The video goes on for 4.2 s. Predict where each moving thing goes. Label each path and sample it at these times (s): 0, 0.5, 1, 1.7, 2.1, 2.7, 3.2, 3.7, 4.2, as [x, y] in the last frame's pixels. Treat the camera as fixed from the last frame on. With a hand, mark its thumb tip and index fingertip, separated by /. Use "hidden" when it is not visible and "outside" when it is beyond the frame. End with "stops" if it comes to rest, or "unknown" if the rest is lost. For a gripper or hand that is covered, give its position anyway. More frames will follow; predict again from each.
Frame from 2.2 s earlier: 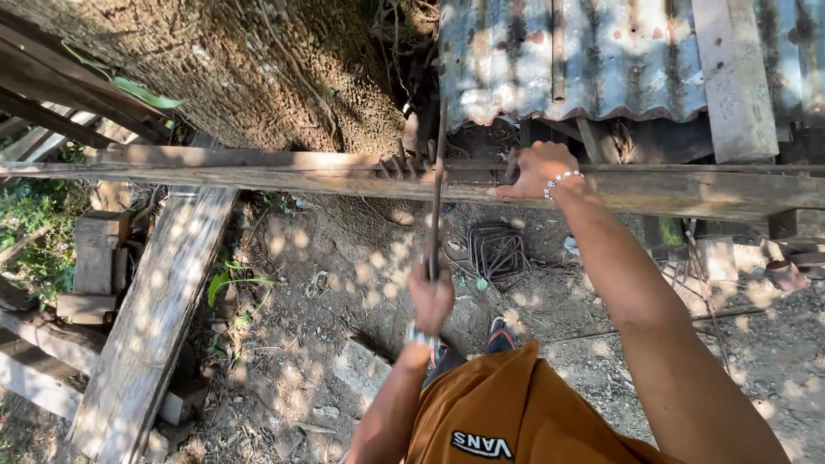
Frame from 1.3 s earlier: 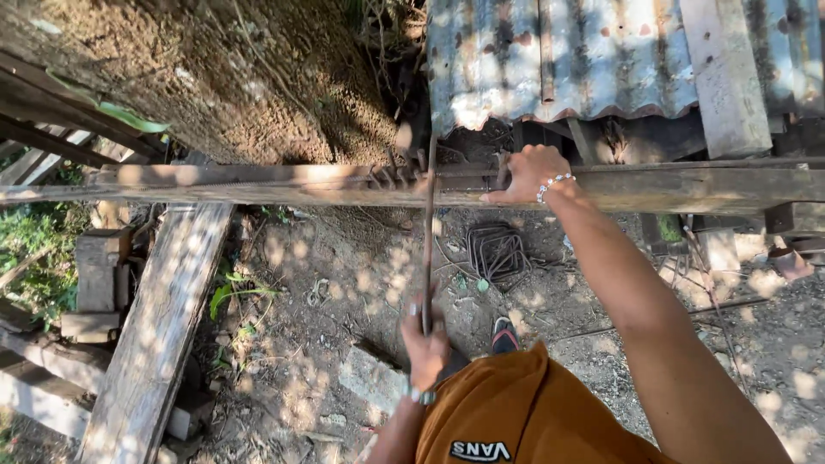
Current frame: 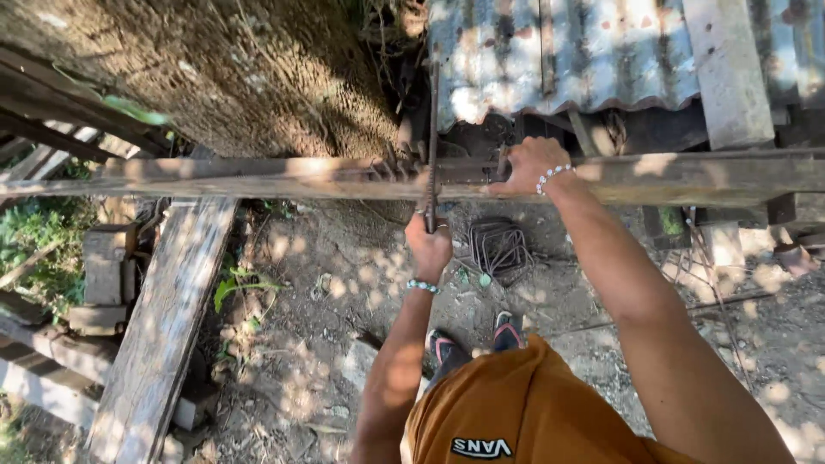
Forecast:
hacksaw with rebar frame: [433, 144] [426, 211] [426, 198] [427, 140] [442, 237] [441, 235] [436, 238] [433, 192] [437, 218]
left hand: [437, 226]/[439, 207] [437, 284]/[437, 259] [441, 278]/[445, 269] [438, 226]/[439, 199] [454, 322]/[448, 293] [447, 341]/[438, 302] [442, 330]/[438, 295] [445, 278]/[444, 247] [446, 300]/[446, 270]
right hand: [487, 196]/[515, 181] [484, 194]/[512, 179] [493, 192]/[519, 173] [485, 192]/[520, 173] [488, 191]/[508, 172] [488, 192]/[520, 162] [487, 191]/[513, 164] [484, 194]/[515, 170] [486, 189]/[508, 174]

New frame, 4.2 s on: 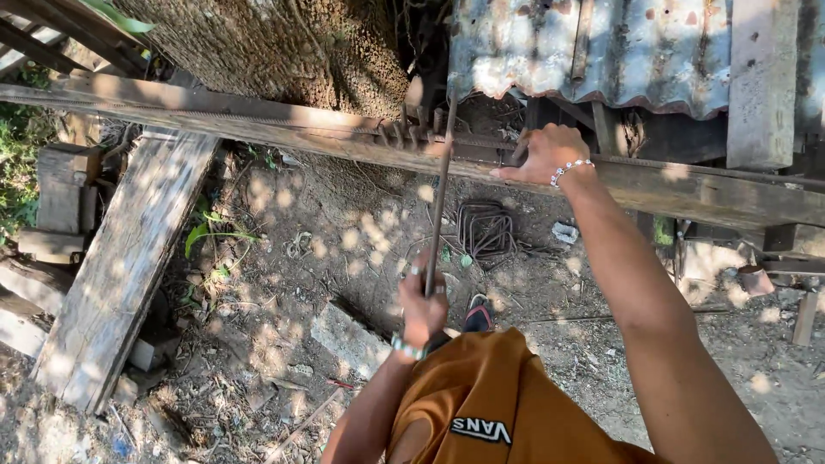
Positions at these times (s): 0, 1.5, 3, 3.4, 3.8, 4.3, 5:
hacksaw with rebar frame: [441, 196] [445, 202] [434, 206] [451, 131] [433, 201] [452, 114] [444, 155]
left hand: [437, 283]/[442, 252] [421, 272]/[437, 264] [429, 294]/[437, 284] [446, 213]/[453, 191] [432, 284]/[438, 263] [446, 194]/[454, 182] [439, 246]/[440, 209]

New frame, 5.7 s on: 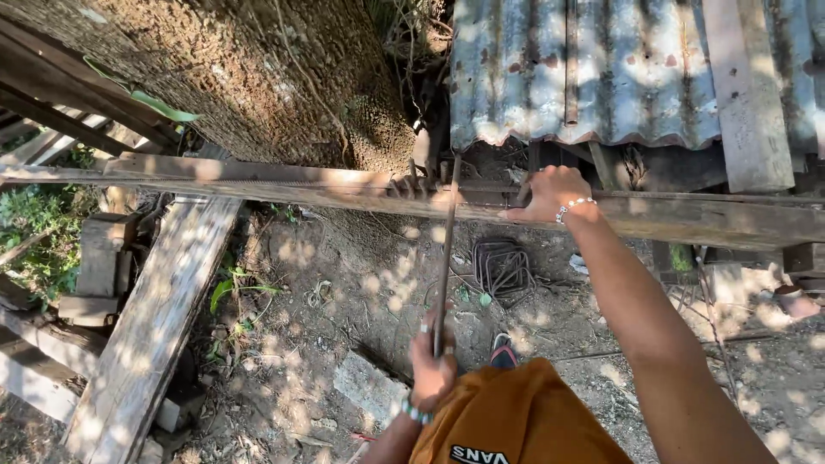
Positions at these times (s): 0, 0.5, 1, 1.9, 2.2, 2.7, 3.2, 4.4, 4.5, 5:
hacksaw with rebar frame: [447, 253] [444, 202] [455, 154] [453, 165] [443, 244] [456, 164] [440, 269] [447, 202] [451, 173] [437, 260]
left hand: [438, 328]/[448, 312] [444, 275]/[449, 253] [454, 223]/[458, 199] [453, 233]/[459, 211] [445, 319]/[449, 296] [451, 230]/[460, 212] [442, 358]/[449, 323] [453, 278]/[458, 267] [455, 245]/[458, 226] [442, 339]/[446, 313]

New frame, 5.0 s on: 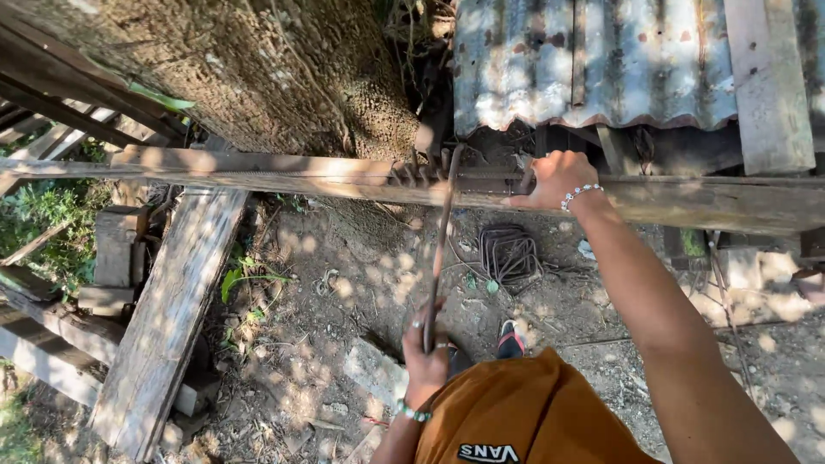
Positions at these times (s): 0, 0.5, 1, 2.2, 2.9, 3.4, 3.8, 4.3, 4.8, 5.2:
hacksaw with rebar frame: [441, 247] [458, 170] [439, 262] [458, 180] [454, 218] [451, 204] [453, 218] [457, 222] [461, 244] [458, 258]
left hand: [446, 326]/[450, 300] [456, 254]/[462, 227] [435, 354]/[445, 319] [461, 260]/[464, 239] [455, 299]/[458, 283] [451, 289]/[458, 268] [457, 297]/[456, 274] [463, 307]/[468, 302] [466, 328]/[467, 296] [453, 347]/[460, 311]

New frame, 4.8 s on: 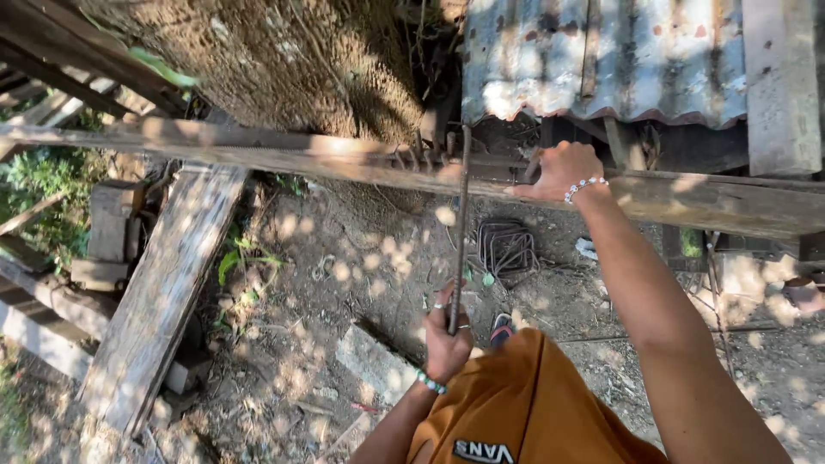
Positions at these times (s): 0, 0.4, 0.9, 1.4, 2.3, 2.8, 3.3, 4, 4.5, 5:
hacksaw with rebar frame: [462, 228] [457, 242] [453, 206] [456, 197] [457, 198] [458, 181] [456, 196] [470, 124] [446, 231] [465, 138]
left hand: [461, 312]/[465, 281] [448, 331]/[457, 296] [454, 284]/[461, 271] [456, 280]/[460, 265] [455, 281]/[464, 270] [460, 255]/[467, 239] [458, 274]/[466, 270] [466, 201]/[472, 182] [438, 319]/[449, 283] [458, 213]/[467, 189]

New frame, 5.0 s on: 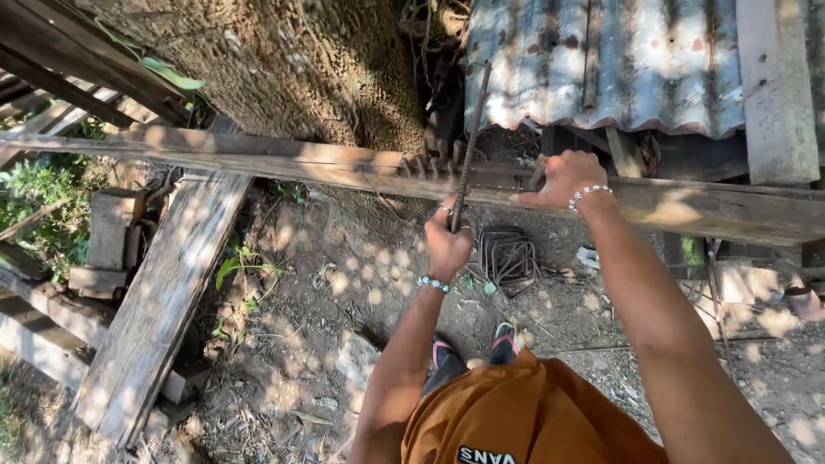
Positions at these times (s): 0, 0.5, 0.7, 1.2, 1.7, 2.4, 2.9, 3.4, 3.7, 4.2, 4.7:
hacksaw with rebar frame: [472, 146] [455, 226] [462, 172] [462, 204] [469, 158] [453, 250] [477, 142] [457, 243] [475, 143] [462, 236] [470, 144]
left hand: [465, 220]/[473, 196] [449, 302]/[452, 280] [459, 241]/[464, 233] [461, 283]/[466, 282] [467, 234]/[473, 227] [446, 339]/[451, 308] [471, 221]/[475, 201] [449, 323]/[459, 295] [466, 226]/[472, 217] [456, 328]/[461, 299] [464, 221]/[470, 210]

